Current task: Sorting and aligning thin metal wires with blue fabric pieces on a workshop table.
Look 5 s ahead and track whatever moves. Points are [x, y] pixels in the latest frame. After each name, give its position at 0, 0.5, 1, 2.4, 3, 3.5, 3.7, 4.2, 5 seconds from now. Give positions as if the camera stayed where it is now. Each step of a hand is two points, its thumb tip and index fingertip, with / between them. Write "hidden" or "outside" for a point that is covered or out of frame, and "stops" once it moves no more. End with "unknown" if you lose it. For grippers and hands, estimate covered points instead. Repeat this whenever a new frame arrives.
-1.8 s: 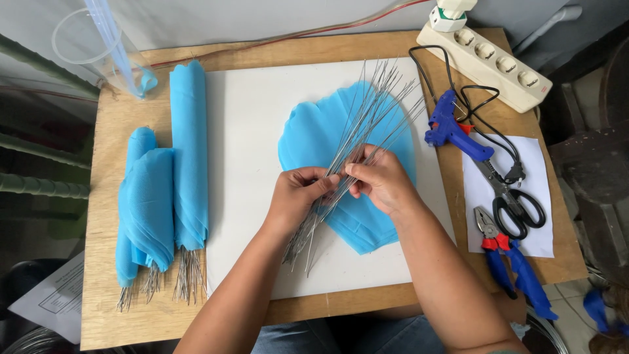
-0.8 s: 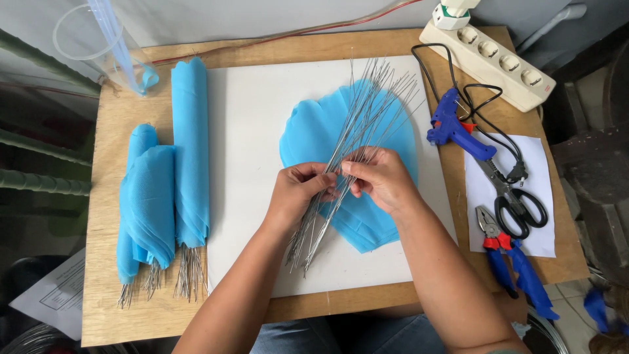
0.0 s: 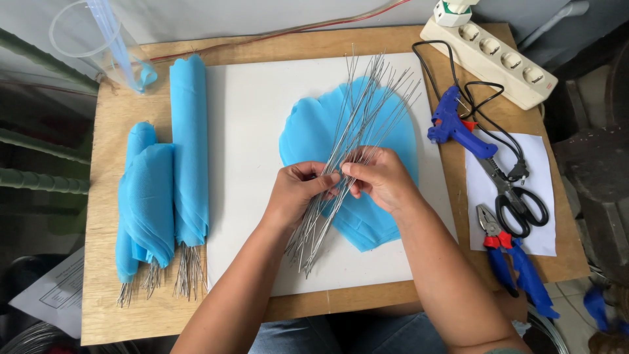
bundle of thin metal wires: [338, 167] [341, 168] [345, 167] [350, 166] stops
right hand: [342, 169]/[344, 165] [344, 169]/[347, 164] [345, 162]/[349, 157] [349, 162]/[354, 151] [353, 156]/[354, 153] [351, 153]/[353, 151] [350, 156]/[352, 150] [348, 159]/[351, 157] [345, 161]/[349, 159]

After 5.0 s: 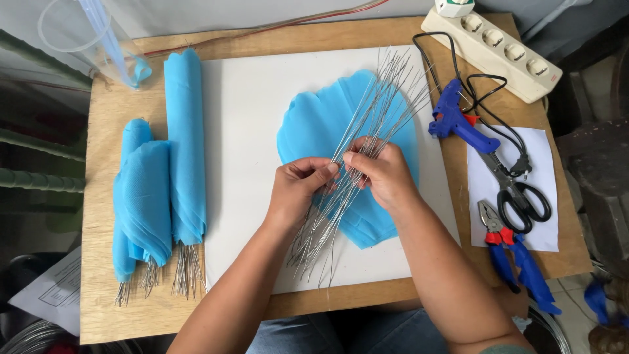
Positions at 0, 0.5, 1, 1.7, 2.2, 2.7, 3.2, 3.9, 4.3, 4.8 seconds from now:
bundle of thin metal wires: [351, 165] [352, 167] [351, 167] [354, 166] [354, 166] [356, 166] [356, 166] [360, 173] [525, 178] [519, 155]
left hand: [336, 166]/[334, 165] [341, 170]/[336, 167] [342, 170]/[338, 167] [342, 168]/[338, 166] [339, 167]/[337, 166] [340, 167]/[339, 167] [339, 170]/[337, 166] [349, 177]/[346, 174] [303, 152]/[334, 160] [301, 162]/[326, 152]
right hand: [345, 157]/[348, 156] [345, 157]/[348, 154] [345, 157]/[348, 154] [346, 159]/[349, 156] [346, 159]/[346, 157] [343, 159]/[346, 156] [347, 161]/[349, 155] [360, 132]/[355, 158] [554, 125]/[522, 183] [441, 115]/[460, 166]

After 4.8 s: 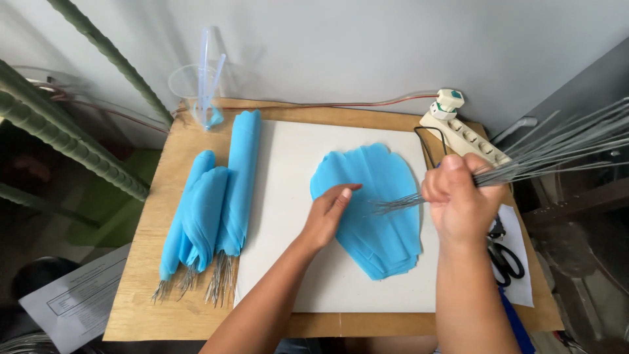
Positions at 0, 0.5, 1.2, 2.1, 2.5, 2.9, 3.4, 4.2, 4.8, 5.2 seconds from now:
bundle of thin metal wires: [491, 179] [427, 162] [448, 174] [366, 215] [394, 216] [390, 250] [387, 249] [383, 247] [356, 247] [334, 246]
stack of blue fabric petals: [371, 206] [371, 206] [371, 206] [371, 206] [371, 207] [362, 217] [353, 225] [346, 216] [347, 220] [327, 213]
left hand: [349, 188]/[362, 187] [360, 212]/[358, 207] [347, 223]/[346, 199] [370, 173]/[372, 205] [343, 198]/[317, 176] [349, 220]/[341, 212] [342, 252]/[355, 242] [360, 229]/[347, 222] [358, 235]/[336, 221] [335, 210]/[335, 206]
right hand: [451, 156]/[460, 186] [393, 153]/[401, 179] [391, 171]/[392, 201] [390, 255]/[384, 269] [397, 227]/[401, 235] [385, 249]/[382, 248] [388, 260]/[383, 258] [367, 245]/[378, 230] [361, 237]/[362, 233] [347, 242]/[345, 243]

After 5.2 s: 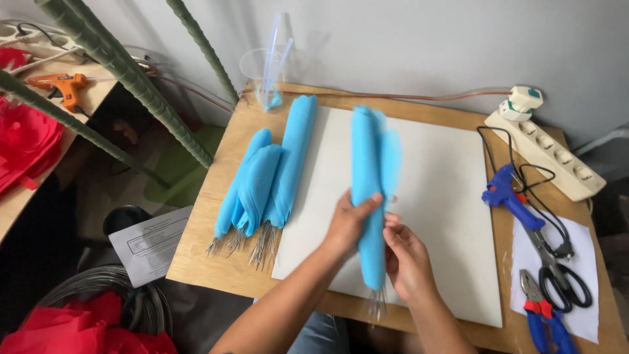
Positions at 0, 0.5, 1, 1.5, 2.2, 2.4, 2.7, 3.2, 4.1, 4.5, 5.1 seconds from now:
bundle of thin metal wires: [374, 231] [202, 202] [212, 189] hidden hidden hidden hidden [225, 190] stops
stack of blue fabric petals: [371, 197] [220, 159] [222, 161] [236, 160] [232, 158] [235, 165] stops
long blue fabric roll with wires: [291, 162] [291, 162] [289, 162] [288, 160] [286, 158] [303, 160] [341, 170] [355, 167] [378, 185] [402, 186] [401, 188]
short wide blue fabric roll with wires: [257, 188] [257, 188] [257, 188] [259, 183] [252, 185] [255, 187] [255, 185] [273, 193] stops
left hand: [379, 195]/[379, 192] [230, 159]/[224, 149] [229, 164]/[213, 158] [242, 165]/[226, 163] [249, 180]/[224, 140] [251, 181]/[233, 145] [247, 178]/[235, 150] [325, 234]/[304, 196] [338, 246]/[325, 211] [381, 268]/[357, 227] [369, 191]/[375, 179]
right hand: [387, 230]/[385, 232] [328, 181]/[334, 165] [284, 153]/[304, 130] [276, 156]/[299, 119] [283, 154]/[302, 117] [294, 151]/[328, 125] [331, 160]/[343, 145] [352, 158]/[359, 145] [393, 196]/[421, 168] [437, 189]/[453, 156] [391, 207]/[404, 203]

